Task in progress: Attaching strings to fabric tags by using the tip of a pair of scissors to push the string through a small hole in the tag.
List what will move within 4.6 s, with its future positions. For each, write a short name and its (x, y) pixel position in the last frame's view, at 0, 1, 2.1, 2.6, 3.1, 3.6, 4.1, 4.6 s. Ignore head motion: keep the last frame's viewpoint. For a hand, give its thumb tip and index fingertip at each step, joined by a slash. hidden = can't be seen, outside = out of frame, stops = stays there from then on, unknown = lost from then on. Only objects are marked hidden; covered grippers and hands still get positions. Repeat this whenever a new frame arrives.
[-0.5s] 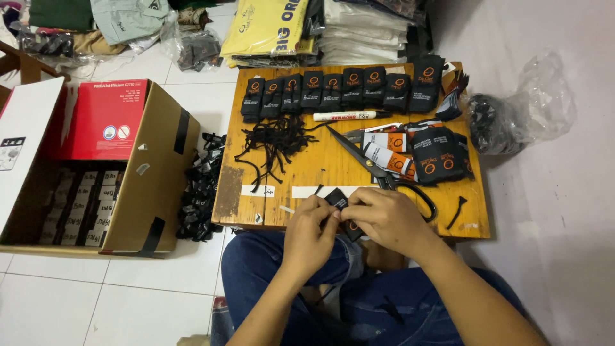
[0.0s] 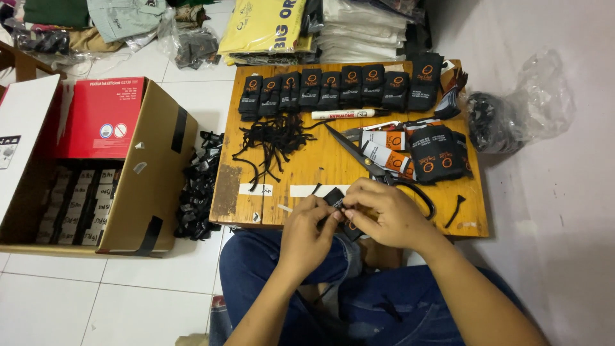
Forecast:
short black string: (340, 208) (351, 190) hidden hidden (325, 216) (332, 211) (332, 217) (326, 206)
left hand: (337, 215)/(339, 214) (324, 227)/(335, 196) (321, 223)/(314, 211) (317, 223)/(325, 212) (319, 213)/(316, 225) (331, 213)/(328, 207) (339, 218)/(341, 213) (333, 216)/(330, 214)
right hand: (348, 214)/(342, 212) (355, 196)/(358, 195) (367, 226)/(367, 230) (359, 228)/(353, 229) (355, 228)/(363, 232) (353, 225)/(344, 226) (334, 215)/(329, 215) (338, 213)/(330, 210)

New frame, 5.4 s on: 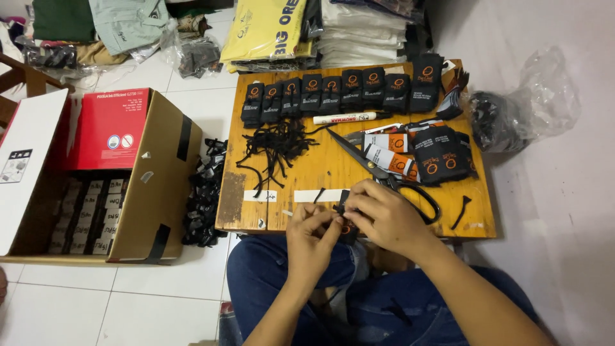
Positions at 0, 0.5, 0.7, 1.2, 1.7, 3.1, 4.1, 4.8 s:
short black string: (339, 210) (340, 214) (339, 218) (336, 221) (338, 210) (343, 216) (337, 222) (332, 230)
left hand: (340, 217)/(342, 215) (341, 220)/(341, 221) (334, 223)/(333, 221) (323, 230)/(321, 234) (335, 212)/(336, 207) (336, 221)/(340, 219) (327, 229)/(331, 231) (328, 237)/(331, 239)
right hand: (347, 212)/(349, 210) (347, 217)/(350, 218) (349, 217)/(352, 217) (350, 216)/(352, 215) (351, 218)/(348, 217) (359, 210)/(366, 214) (357, 209)/(359, 212) (393, 204)/(382, 193)

